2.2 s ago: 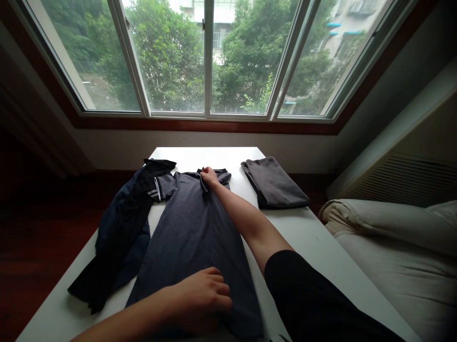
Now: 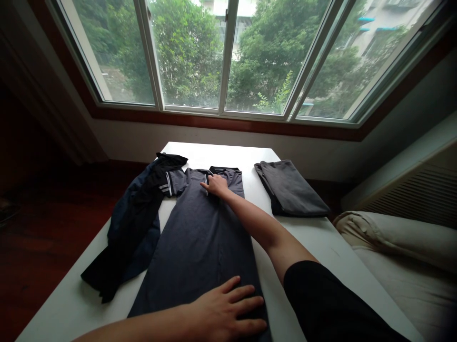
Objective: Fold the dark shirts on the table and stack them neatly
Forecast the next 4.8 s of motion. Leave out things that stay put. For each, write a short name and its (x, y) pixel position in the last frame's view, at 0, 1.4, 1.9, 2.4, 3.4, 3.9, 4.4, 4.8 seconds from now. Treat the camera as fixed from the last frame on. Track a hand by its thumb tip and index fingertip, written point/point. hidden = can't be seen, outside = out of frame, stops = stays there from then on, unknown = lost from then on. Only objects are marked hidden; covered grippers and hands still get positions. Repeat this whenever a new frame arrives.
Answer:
navy polo shirt with white trim: (206, 237) (206, 236) (203, 242) (201, 249) (224, 243) (223, 241) (222, 237) (219, 233)
left hand: outside/(267, 325) outside/(269, 333) (229, 328)/(243, 305) (142, 282)/(136, 289) (216, 322)/(218, 315) (217, 314)/(222, 297) (218, 304)/(220, 295) (215, 303)/(218, 293)
right hand: (203, 182)/(210, 180) (214, 187)/(219, 181) (212, 186)/(215, 181) (166, 185)/(172, 179) unknown

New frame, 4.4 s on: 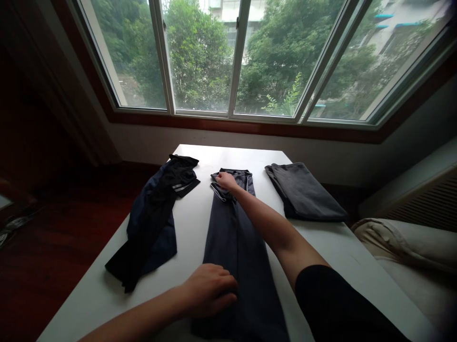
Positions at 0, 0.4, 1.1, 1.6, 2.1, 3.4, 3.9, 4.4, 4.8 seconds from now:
left hand: (235, 302)/(237, 294) (232, 300)/(234, 291) (239, 320)/(237, 309) (227, 267)/(233, 267) (242, 260)/(249, 246) (239, 259)/(246, 240) (239, 259)/(246, 241) (238, 256)/(242, 233) (251, 285)/(261, 256)
right hand: (215, 180)/(217, 182) (211, 178)/(213, 177) (221, 166)/(223, 168) (225, 187)/(224, 182) (224, 197)/(221, 189) (229, 193)/(228, 186) (236, 186)/(237, 178) (235, 190)/(236, 180) (235, 190)/(235, 182)

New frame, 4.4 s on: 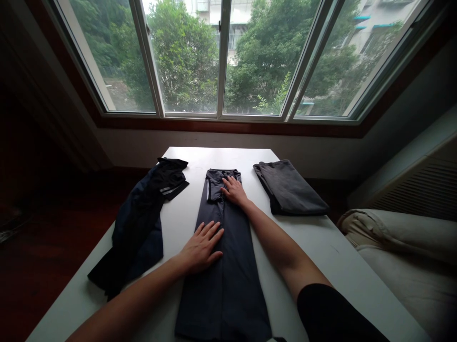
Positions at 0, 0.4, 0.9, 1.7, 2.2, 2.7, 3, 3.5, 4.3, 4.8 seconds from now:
left hand: (221, 254)/(226, 232) (232, 281)/(243, 252) (225, 233)/(231, 219) (211, 173)/(208, 170) (205, 171)/(201, 169) (226, 183)/(224, 176) (226, 181)/(223, 174) (224, 199)/(227, 189) (213, 295)/(232, 269) (184, 337)/(213, 301)
right hand: (221, 190)/(223, 180) (221, 190)/(222, 182) (232, 214)/(228, 207) (249, 268)/(239, 251) (247, 270)/(237, 249) unknown

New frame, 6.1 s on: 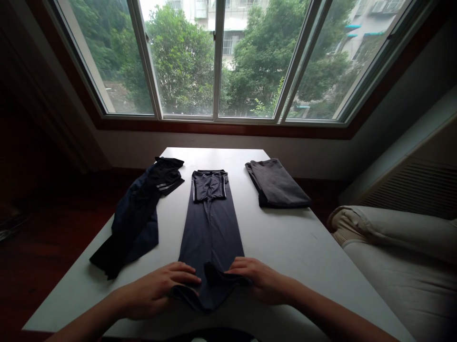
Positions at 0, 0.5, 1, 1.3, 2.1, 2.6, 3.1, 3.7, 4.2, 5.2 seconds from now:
navy polo shirt with white trim: (211, 230) (211, 241) (209, 212) (210, 212) (210, 213) (209, 214) (209, 213) (209, 214) (210, 211) (213, 201)
left hand: (181, 300)/(201, 297) (178, 265)/(198, 272) (192, 175)/(199, 179) (196, 180)/(194, 178) (208, 199)/(208, 191) (206, 201)/(205, 193) (206, 201)/(204, 191) (203, 201)/(201, 191) (205, 201)/(204, 195) (192, 206)/(192, 206)
right hand: (238, 287)/(224, 285) (244, 261)/(231, 268) (225, 179)/(221, 183) (226, 181)/(227, 180) (213, 199)/(213, 191) (212, 198)/(211, 190) (215, 196)/(216, 187) (209, 201)/(210, 191) (208, 200)/(211, 190) (216, 191)/(216, 185)

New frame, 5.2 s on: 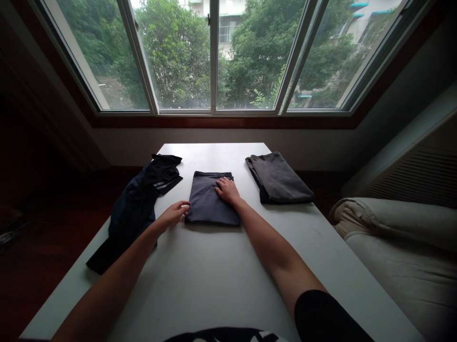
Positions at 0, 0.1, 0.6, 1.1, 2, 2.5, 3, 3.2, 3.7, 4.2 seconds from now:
left hand: (190, 206)/(191, 205) (190, 207)/(191, 207) (189, 215)/(191, 215) (206, 227)/(212, 213) (220, 221)/(221, 222) (219, 219)/(225, 210) (216, 212)/(219, 202) (217, 216)/(220, 203) (216, 216)/(219, 202) (205, 202)/(207, 193)
right hand: (215, 188)/(216, 182) (213, 190)/(212, 184) (201, 201)/(201, 191) (210, 193)/(209, 185) (230, 189)/(227, 187) (236, 219)/(232, 215) (229, 225)/(223, 225) (229, 224)/(221, 224) (235, 221)/(230, 224) (225, 209)/(220, 204)

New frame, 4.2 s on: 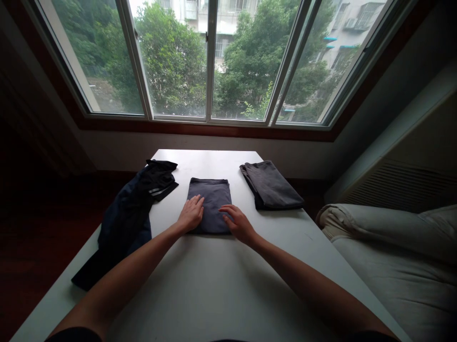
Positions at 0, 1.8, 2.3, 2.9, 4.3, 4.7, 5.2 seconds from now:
navy polo shirt with white trim: (209, 205) (212, 215) (215, 241) (213, 232) stops
left hand: (203, 209)/(204, 199) (185, 241)/(191, 243) (200, 242)/(204, 239) (203, 207)/(201, 197) (197, 203)/(193, 193) (198, 205)/(199, 196) (196, 213)/(195, 202)

